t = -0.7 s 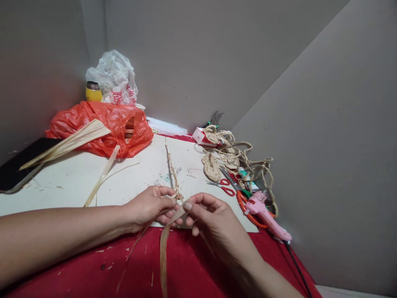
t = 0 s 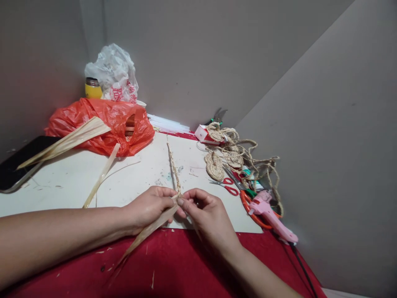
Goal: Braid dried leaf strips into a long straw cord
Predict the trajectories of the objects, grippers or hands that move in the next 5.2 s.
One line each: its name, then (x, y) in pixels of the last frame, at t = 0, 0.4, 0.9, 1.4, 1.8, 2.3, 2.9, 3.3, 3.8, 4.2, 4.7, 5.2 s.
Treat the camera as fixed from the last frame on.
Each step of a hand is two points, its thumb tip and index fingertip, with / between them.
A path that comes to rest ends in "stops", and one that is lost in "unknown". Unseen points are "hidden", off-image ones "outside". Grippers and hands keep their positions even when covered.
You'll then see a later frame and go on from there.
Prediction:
dried leaf strip: (145, 234) (141, 240) (143, 246) (142, 247) (135, 245) (130, 241) (132, 244) (171, 215) (179, 233) (188, 231) (184, 233) (187, 241)
left hand: (183, 206)/(185, 211) (180, 197)/(182, 206) (183, 194)/(180, 203) (179, 195)/(179, 192) (180, 199)/(183, 195) (177, 201)/(179, 203) (177, 206)/(181, 209) (174, 220)/(180, 213) (178, 202)/(180, 205) (178, 200)/(178, 210) (179, 198)/(175, 208) (176, 201)/(171, 211)
right hand: (178, 198)/(181, 203) (177, 200)/(179, 205) (192, 197)/(189, 194) (178, 197)/(179, 211) (178, 199)/(184, 214) (179, 203)/(189, 215) (176, 200)/(185, 213) (174, 200)/(186, 217) (178, 200)/(179, 212) (180, 199)/(183, 212) (176, 202)/(178, 216) (177, 208)/(181, 220)

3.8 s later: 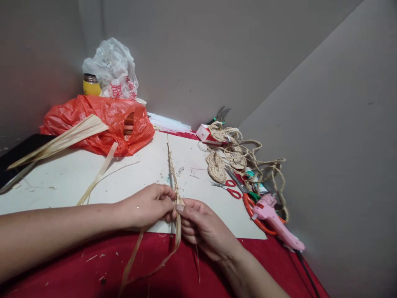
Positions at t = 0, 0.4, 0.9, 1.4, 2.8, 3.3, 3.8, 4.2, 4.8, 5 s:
dried leaf strip: (177, 241) (187, 239) (183, 241) (186, 250) (203, 248) (213, 257) (207, 259) (202, 260) (206, 260) (208, 261)
left hand: (177, 206)/(179, 209) (177, 204)/(177, 215) (178, 202)/(174, 213) (175, 205)/(169, 215) (190, 207)/(184, 219) (177, 207)/(175, 218) (179, 212)/(176, 222) (184, 219)/(183, 220) (178, 208)/(180, 207) (175, 208)/(179, 216)
right hand: (177, 204)/(178, 217) (179, 203)/(182, 217) (175, 207)/(177, 221) (176, 212)/(180, 225) (183, 200)/(175, 204) (178, 202)/(188, 223) (177, 204)/(189, 222) (175, 204)/(186, 224) (177, 205)/(178, 218) (178, 206)/(178, 219)

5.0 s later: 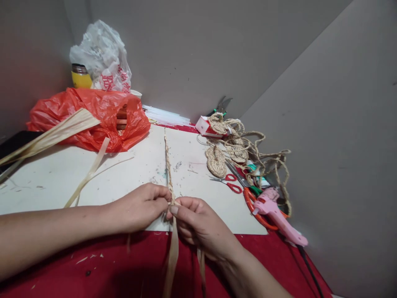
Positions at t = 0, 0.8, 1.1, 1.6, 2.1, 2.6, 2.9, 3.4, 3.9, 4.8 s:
dried leaf strip: (89, 174) (89, 174) (89, 174) (89, 174) (89, 174) (89, 174) (67, 195) (89, 198) (121, 238) (111, 243)
left hand: (168, 206)/(173, 215) (172, 207)/(167, 221) (174, 207)/(166, 223) (177, 215)/(167, 218) (169, 218)/(162, 223) (101, 134)/(72, 140) (92, 149)/(91, 152) (116, 145)/(116, 143) (181, 212)/(165, 211) (169, 203)/(167, 209)
right hand: (171, 205)/(172, 218) (173, 212)/(181, 230) (168, 224)/(171, 243) (176, 201)/(173, 206) (167, 204)/(180, 223) (170, 201)/(182, 225) (170, 203)/(180, 224) (175, 202)/(183, 222) (179, 195)/(183, 217) (171, 203)/(176, 224)

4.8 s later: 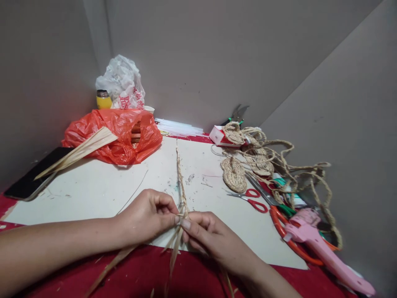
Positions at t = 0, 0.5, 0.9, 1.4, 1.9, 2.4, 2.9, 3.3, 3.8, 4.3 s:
braided straw cord: (181, 186) (175, 189) (174, 191) (175, 191) (179, 188) (176, 188) (175, 191) (172, 194) (169, 198) (168, 200)
dried leaf strip: (124, 254) (137, 263) (138, 263) (138, 280) (153, 295) (184, 279) (187, 272) (180, 259) hidden hidden
left hand: (180, 219)/(178, 224) (179, 224)/(176, 224) (179, 224)/(176, 223) (181, 225)/(178, 225) (181, 239)/(184, 231) (178, 225)/(181, 229) (175, 225)/(173, 239) (175, 231)/(170, 240) (172, 235)/(170, 244) (169, 232)/(167, 246)
right hand: (182, 219)/(188, 242) (180, 217)/(177, 234) (179, 217)/(177, 234) (179, 218)/(189, 240) (175, 224)/(182, 237) (178, 227)/(181, 239) (174, 230)/(182, 241) (172, 232)/(181, 248) unknown

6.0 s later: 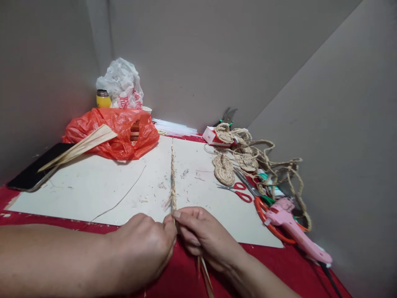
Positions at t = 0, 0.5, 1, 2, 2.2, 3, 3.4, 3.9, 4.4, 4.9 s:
left hand: (159, 247)/(169, 236) (173, 195)/(171, 203) (174, 216)/(176, 231) (178, 221)/(167, 230) (179, 224)/(171, 229) (172, 221)/(166, 233) (154, 257)/(160, 252) (174, 210)/(173, 209) (175, 218)/(173, 236) (176, 222)/(164, 232)

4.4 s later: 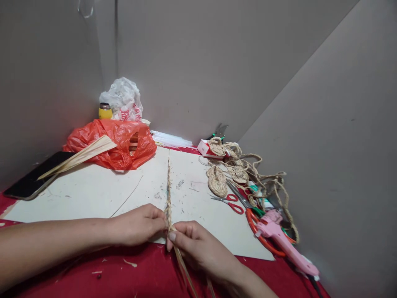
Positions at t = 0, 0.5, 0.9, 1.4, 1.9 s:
left hand: (171, 228)/(169, 247) (172, 232)/(160, 242) (171, 232)/(163, 246) (180, 234)/(171, 241) (172, 236)/(168, 248)
right hand: (168, 230)/(169, 251) (171, 233)/(174, 249) (165, 250)/(171, 271) (191, 210)/(186, 221) (168, 226)/(177, 253)

